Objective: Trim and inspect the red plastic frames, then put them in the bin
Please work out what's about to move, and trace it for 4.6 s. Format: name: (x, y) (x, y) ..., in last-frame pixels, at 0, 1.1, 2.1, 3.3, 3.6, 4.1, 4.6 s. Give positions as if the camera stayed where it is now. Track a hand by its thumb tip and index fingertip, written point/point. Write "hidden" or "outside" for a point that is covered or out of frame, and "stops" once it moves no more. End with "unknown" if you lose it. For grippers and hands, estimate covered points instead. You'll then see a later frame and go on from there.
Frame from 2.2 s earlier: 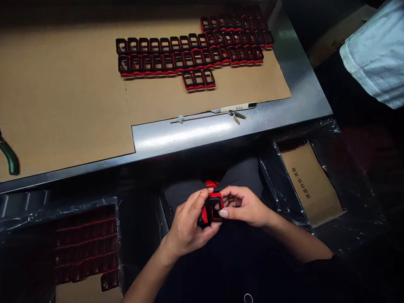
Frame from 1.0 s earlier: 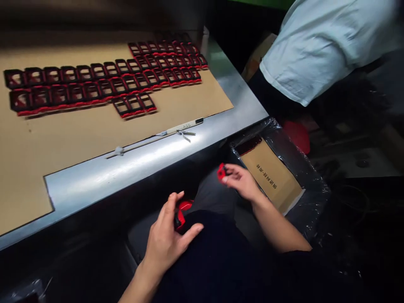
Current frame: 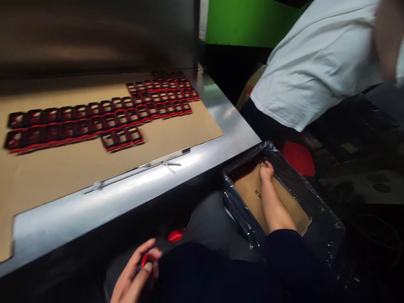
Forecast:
red and black plastic frame: hidden (122, 297) (141, 282) (137, 293) (141, 292) (145, 286) (137, 302)
right hand: (260, 157)/(262, 157) (130, 296)/(128, 296) (146, 295)/(138, 300) (144, 282)/(143, 282) (145, 279)/(144, 286) outside/(145, 281) (144, 294)/(145, 282)

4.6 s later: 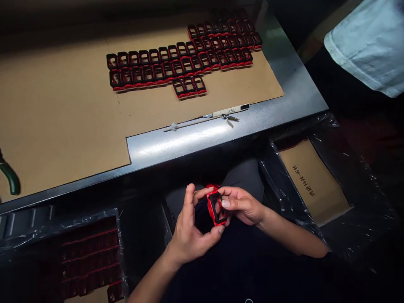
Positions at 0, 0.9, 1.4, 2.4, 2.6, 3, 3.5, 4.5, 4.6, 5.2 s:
red and black plastic frame: (216, 207) (209, 197) (208, 206) (219, 213) (219, 214) (218, 213) (193, 221) (210, 219) (212, 221) (212, 227)
metal nail clippers: (230, 120) (230, 120) (233, 121) (233, 215) (233, 217) (231, 220) (230, 125) (229, 121) stops
left hand: (220, 223)/(191, 183) (216, 207)/(208, 182) (208, 219)/(202, 189) (214, 222)/(217, 191) (216, 221)/(218, 193) (214, 223)/(216, 193) (207, 233)/(187, 204) (218, 225)/(209, 200) (219, 228)/(210, 204) (219, 231)/(212, 209)
right hand: (221, 203)/(214, 200) (214, 207)/(208, 202) (230, 127)/(234, 121) (229, 227)/(229, 224) (230, 228)/(228, 225) (231, 227)/(227, 228) (229, 129)/(233, 124) (212, 219)/(210, 222) (214, 217)/(218, 226) (219, 222)/(229, 231)

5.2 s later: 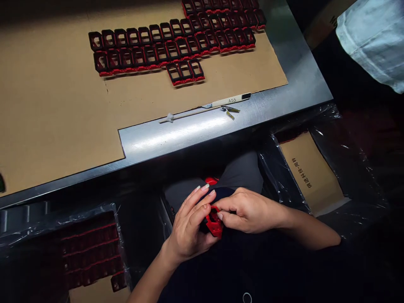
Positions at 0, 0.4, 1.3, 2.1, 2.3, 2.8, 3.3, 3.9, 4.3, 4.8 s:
red and black plastic frame: (213, 221) (213, 222) (215, 223) (203, 214) (204, 212) (206, 214) stops
left hand: (220, 225)/(213, 204) (218, 223)/(212, 205) (221, 227)/(215, 205) (216, 236)/(206, 197) (216, 234)/(205, 195) (218, 234)/(204, 195) (217, 237)/(205, 194) (218, 237)/(204, 193) (219, 237)/(206, 194) (219, 237)/(207, 192)
right hand: (220, 217)/(230, 225) (217, 216)/(226, 223) (222, 219)/(230, 225) (214, 215)/(205, 218) (212, 216)/(206, 218) (213, 220)/(206, 217) stops

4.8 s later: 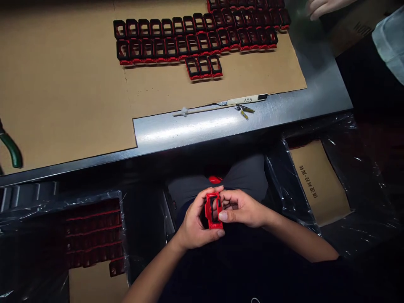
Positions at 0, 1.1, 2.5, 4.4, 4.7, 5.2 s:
red and black plastic frame: (205, 67) (205, 67) hidden (205, 63) (204, 164) (227, 183)
red and black plastic frame: (216, 66) (216, 66) hidden (216, 61) (203, 179) (204, 217)
left hand: (223, 236)/(215, 190) (225, 222)/(212, 184) unknown
right hand: (218, 219)/(213, 214) (225, 207)/(205, 205) (189, 201)/(190, 201) (208, 73)/(209, 70) (209, 172)/(207, 166) (232, 188)/(221, 178)

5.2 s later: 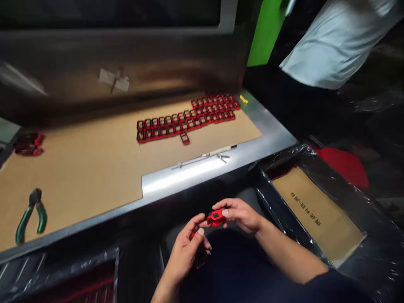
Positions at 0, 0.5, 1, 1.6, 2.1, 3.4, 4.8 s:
red and black plastic frame: (217, 218) (205, 229) (211, 233) (211, 228) (210, 232) (212, 235) (212, 242)
red and black plastic frame: (200, 255) hidden hidden (194, 253) (199, 250) (204, 247) (200, 255)
left hand: (207, 230)/(206, 218) (210, 246)/(212, 243) (214, 248)/(217, 248) (205, 245)/(207, 231) (213, 245)/(207, 222) (209, 248)/(200, 222) (213, 255)/(206, 224)
right hand: (220, 221)/(212, 215) (215, 214)/(209, 216) (216, 223)/(209, 232) (212, 235)/(213, 235) (214, 239)/(212, 241) (213, 247)/(213, 231) (227, 167)/(228, 164)

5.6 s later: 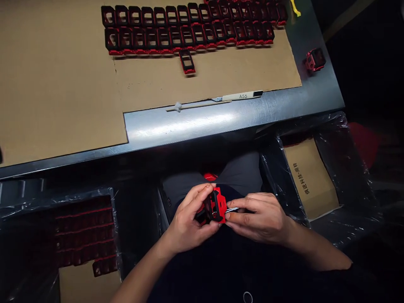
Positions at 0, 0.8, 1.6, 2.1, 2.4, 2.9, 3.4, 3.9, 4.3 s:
red and black plastic frame: (217, 205) (214, 206) (200, 207) (210, 205) (214, 207) (214, 210) (199, 212) stops
red and black plastic frame: (201, 215) (198, 212) (190, 213) (196, 212) (199, 218) (198, 219) (188, 216) stops
metal nail clippers: (233, 210) (229, 211) (235, 110) stops
left hand: (214, 215)/(216, 185) (219, 224)/(211, 188) (211, 222)/(191, 193) (213, 217)/(204, 186) (215, 217)/(212, 188) (214, 221)/(212, 192) (209, 227)/(190, 195) (212, 233)/(192, 189) (215, 230)/(199, 192)
right hand: (229, 223)/(227, 219) (230, 217)/(225, 215) (213, 218)/(200, 208) (212, 215)/(212, 214) (212, 215)/(213, 214) (208, 211)/(209, 214) (207, 213)/(197, 211) (207, 213)/(201, 210) (206, 211)/(204, 207)

